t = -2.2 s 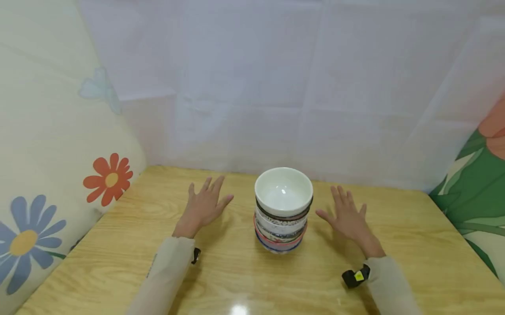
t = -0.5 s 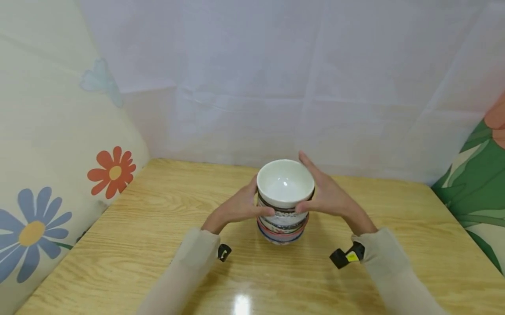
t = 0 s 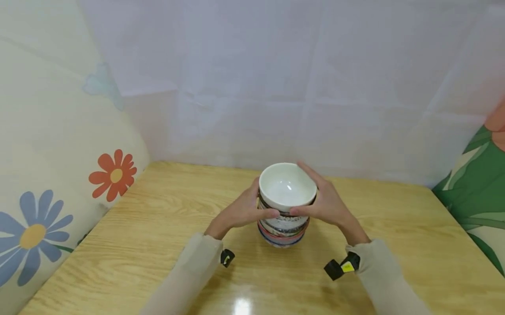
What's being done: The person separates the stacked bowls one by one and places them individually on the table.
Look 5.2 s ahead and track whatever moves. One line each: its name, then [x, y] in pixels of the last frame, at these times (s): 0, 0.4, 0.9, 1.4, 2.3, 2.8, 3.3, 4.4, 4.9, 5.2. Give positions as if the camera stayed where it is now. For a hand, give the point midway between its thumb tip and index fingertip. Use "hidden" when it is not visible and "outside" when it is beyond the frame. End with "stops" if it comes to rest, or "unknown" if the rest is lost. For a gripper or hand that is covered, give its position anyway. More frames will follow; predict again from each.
plain cream-white bowl: [287, 186] [289, 187] [288, 188] [289, 186] [310, 170] [337, 169] [350, 182] [342, 221] [340, 227] [339, 229]
right hand: [285, 185] [286, 187] [287, 188] [286, 186] [310, 171] [336, 169] [348, 182] [340, 220] [337, 226] [336, 229]

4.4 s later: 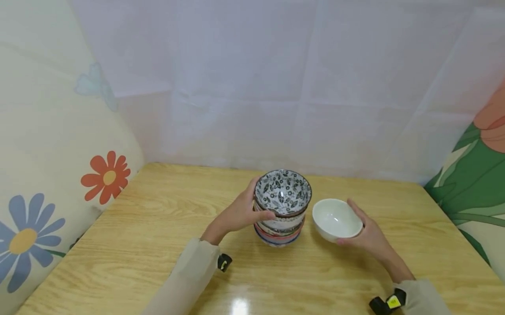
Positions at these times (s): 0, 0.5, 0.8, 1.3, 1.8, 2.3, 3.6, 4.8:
plain cream-white bowl: [337, 220] [336, 225] [334, 228] [334, 229] [336, 229] [337, 228] [337, 232] [337, 232]
right hand: [335, 218] [332, 224] [331, 228] [330, 229] [332, 228] [332, 229] [325, 203] [290, 189]

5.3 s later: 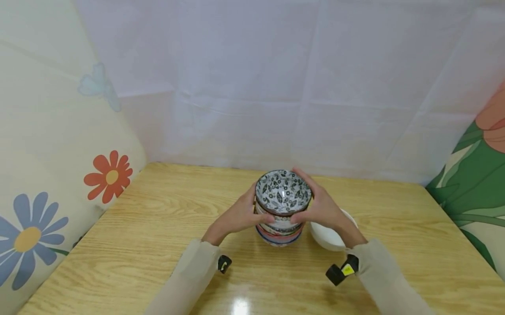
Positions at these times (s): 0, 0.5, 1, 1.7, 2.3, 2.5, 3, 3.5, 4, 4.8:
dark floral-patterned bowl: [283, 193] [283, 193] [283, 193] [295, 180] [313, 177] [320, 178] [338, 184] [359, 196] [377, 207] [388, 225]
right hand: [282, 191] [280, 191] [281, 190] [294, 180] [312, 176] [320, 177] [338, 184] [359, 196] [377, 206] [388, 225]

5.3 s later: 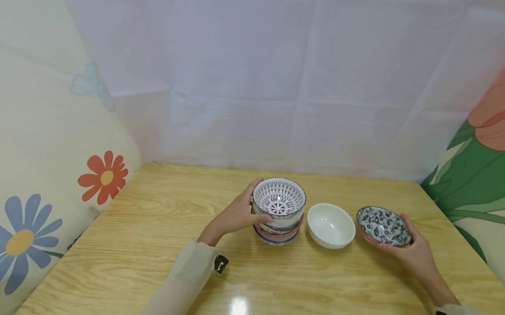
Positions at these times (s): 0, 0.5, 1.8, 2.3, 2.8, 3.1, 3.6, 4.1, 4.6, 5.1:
right hand: [384, 228] [383, 234] [384, 235] [385, 234] [380, 215] [364, 205] [334, 197] [308, 192] [288, 194] [279, 195]

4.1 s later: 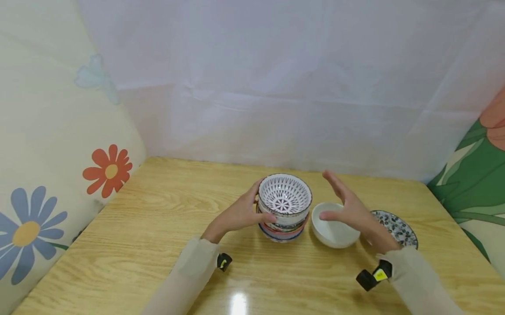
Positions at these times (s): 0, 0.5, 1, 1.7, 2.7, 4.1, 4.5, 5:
white bowl with black radial pattern: [285, 196] [285, 196] [286, 196] [285, 196] [287, 194] [329, 185] [354, 191] [386, 204]
right hand: [312, 191] [292, 192] [283, 193] [282, 194] [283, 193] [326, 185] [351, 191] [384, 204]

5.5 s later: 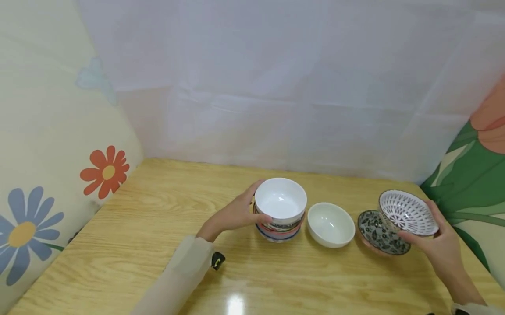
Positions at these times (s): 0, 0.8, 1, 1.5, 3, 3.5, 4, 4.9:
white bowl with black radial pattern: [407, 214] [433, 224] [436, 228] [437, 236] [436, 241] stops
right hand: [407, 215] [435, 224] [436, 226] [435, 233] [429, 241] [444, 234] [432, 220] [377, 201]

